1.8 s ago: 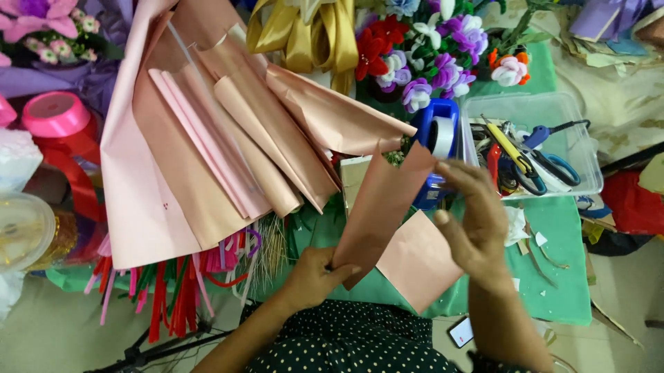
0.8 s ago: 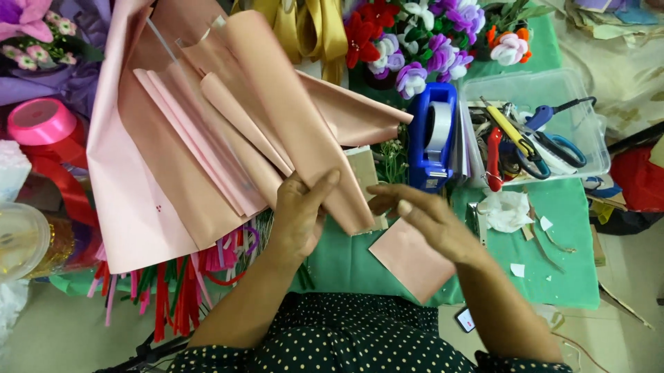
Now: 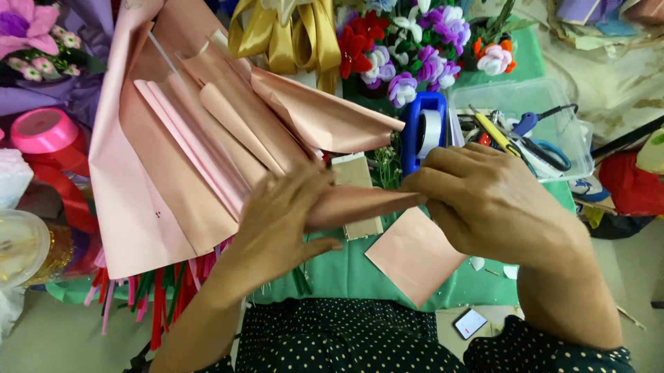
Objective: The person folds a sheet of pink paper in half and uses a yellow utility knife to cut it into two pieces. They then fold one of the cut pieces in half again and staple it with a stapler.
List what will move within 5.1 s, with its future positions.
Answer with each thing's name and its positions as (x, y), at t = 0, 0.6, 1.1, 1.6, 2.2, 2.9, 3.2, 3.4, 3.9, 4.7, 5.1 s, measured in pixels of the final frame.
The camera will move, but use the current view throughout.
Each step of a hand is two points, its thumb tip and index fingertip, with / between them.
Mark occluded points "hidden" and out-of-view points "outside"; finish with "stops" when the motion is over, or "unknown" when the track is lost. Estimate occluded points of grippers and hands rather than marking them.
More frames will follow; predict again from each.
rose-pink folded paper sheet: (348, 205) (315, 169) (329, 180) (338, 172) (331, 169) (319, 170) (311, 164) (325, 158) (352, 189) (371, 222) (370, 225)
left hand: (344, 250)/(338, 176) (344, 212)/(335, 204) (333, 199)/(347, 205) (348, 206)/(349, 207) (350, 205)/(342, 196) (338, 205)/(336, 199) (340, 208)/(334, 203) (358, 226)/(354, 235) (340, 251)/(341, 262) (339, 276)/(330, 286) (345, 275)/(330, 283)
right hand: (429, 183)/(413, 192) (359, 221)/(350, 190) (383, 224)/(364, 219) (381, 219)/(367, 219) (367, 232)/(364, 217) (355, 229)/(352, 223) (356, 233)/(353, 239) (360, 233)/(359, 240) (398, 213)/(392, 192) (417, 192)/(422, 206) (501, 139)/(486, 147)

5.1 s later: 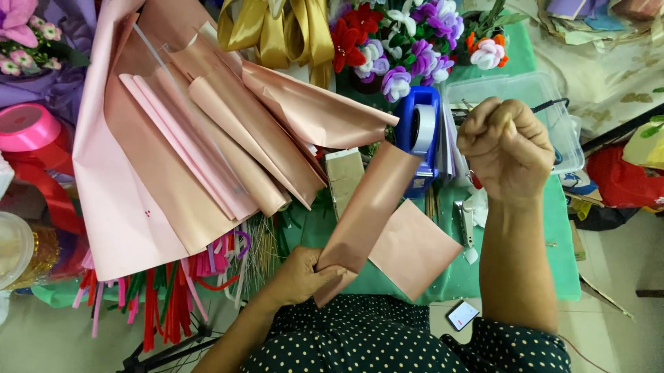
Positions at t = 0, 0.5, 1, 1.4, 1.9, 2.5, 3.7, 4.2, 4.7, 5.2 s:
rose-pink folded paper sheet: (366, 220) (373, 203) (375, 207) (371, 224) (377, 226) (379, 227) (346, 183) (300, 134) (324, 153) (327, 170)
left hand: (342, 270)/(327, 279) (352, 259)/(330, 270) (350, 259)/(330, 269) (349, 262)/(330, 273) (350, 273)/(326, 282) (352, 274)/(326, 282) (347, 237)/(329, 260) (337, 208)/(342, 216) (353, 209)/(359, 231) (347, 232)/(351, 215)
right hand: (499, 131)/(484, 140) (374, 216)/(368, 214) (412, 175)/(402, 177) (397, 205)/(381, 188) (409, 185)/(400, 178) (410, 184)/(399, 165) (418, 202)/(420, 153) (355, 228)/(356, 236) (358, 227)/(354, 237) (365, 226)/(358, 231)

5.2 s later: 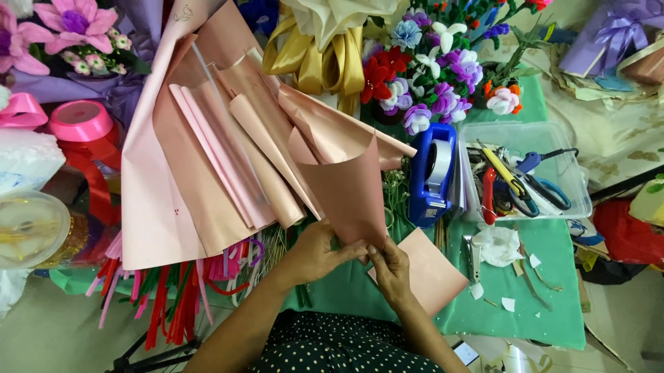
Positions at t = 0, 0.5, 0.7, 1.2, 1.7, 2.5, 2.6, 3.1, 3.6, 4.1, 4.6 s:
rose-pink folded paper sheet: (345, 189) (339, 193) (327, 201) (326, 194) (346, 181) (345, 178) (348, 178) (374, 188) (386, 202) (402, 216) (406, 221)
left hand: (360, 249)/(365, 233) (357, 232)/(361, 233) (357, 237)/(363, 229) (359, 230)/(365, 227) (366, 244)/(364, 226) (362, 243)/(361, 232) (362, 242)/(360, 232) (353, 244)/(355, 238) (356, 259)/(346, 265) (361, 270)/(357, 277) (359, 273)/(354, 282)
right hand: (374, 247)/(367, 251) (368, 241)/(368, 254) (367, 240)/(365, 251) (374, 242)/(371, 247) (365, 241)/(364, 251) (364, 244)/(358, 247) (362, 244)/(356, 246) (368, 242)/(366, 223) (395, 217)/(389, 212) (441, 195)/(440, 191) (457, 184)/(458, 167)

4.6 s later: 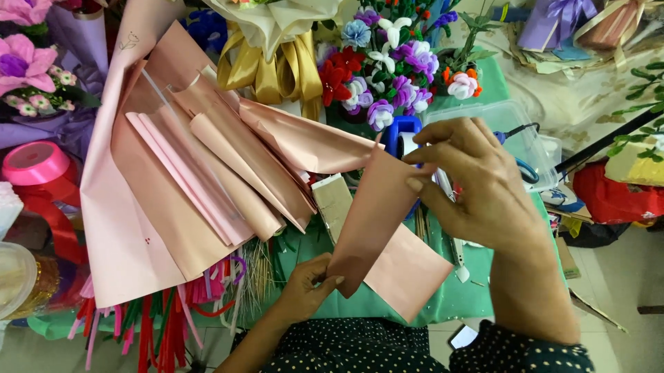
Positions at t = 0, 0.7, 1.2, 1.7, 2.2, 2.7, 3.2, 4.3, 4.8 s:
rose-pink folded paper sheet: (376, 218) (373, 218) (372, 209) (374, 210) (361, 201) (269, 140) (231, 223) (273, 326) (274, 302)
left hand: (342, 275)/(338, 284) (343, 276)/(336, 287) (346, 273)/(343, 279) (349, 272)/(351, 276) (344, 265)/(347, 262) (331, 222)/(330, 211) (332, 234)/(336, 224) (332, 269)/(343, 262) (328, 256)/(318, 261)
right hand: (409, 177)/(409, 160) (399, 181)/(368, 159) (402, 171)/(369, 149) (404, 171)/(366, 149) (406, 168)/(382, 111) (338, 237)/(336, 224) (342, 232)/(344, 241) (353, 238)/(357, 244) (343, 236)/(349, 243)

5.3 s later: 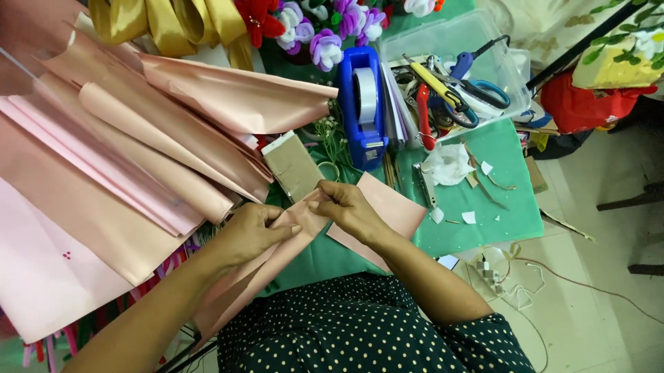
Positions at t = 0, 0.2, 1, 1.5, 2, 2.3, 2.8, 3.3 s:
rose-pink folded paper sheet: (265, 259) (271, 255) (272, 247) (267, 251) (261, 253) (260, 252) (245, 248) (246, 244)
small metal stapler: (424, 185) (424, 185) (436, 184) (386, 185) (364, 187) (355, 202) (349, 209) (353, 213)
left hand: (291, 231)/(282, 240) (293, 228)/(287, 237) (293, 218)/(284, 225) (295, 224)/(291, 228) (283, 230)/(274, 239) (280, 232)/(271, 238) (284, 224)/(274, 234) (293, 225)/(289, 229)
right hand: (314, 204)/(316, 211) (356, 186)/(351, 180) (436, 189)/(442, 190) (402, 177)/(392, 187) (369, 202)/(365, 181) (359, 212)/(354, 197) (355, 221)/(351, 205) (357, 226)/(353, 209)

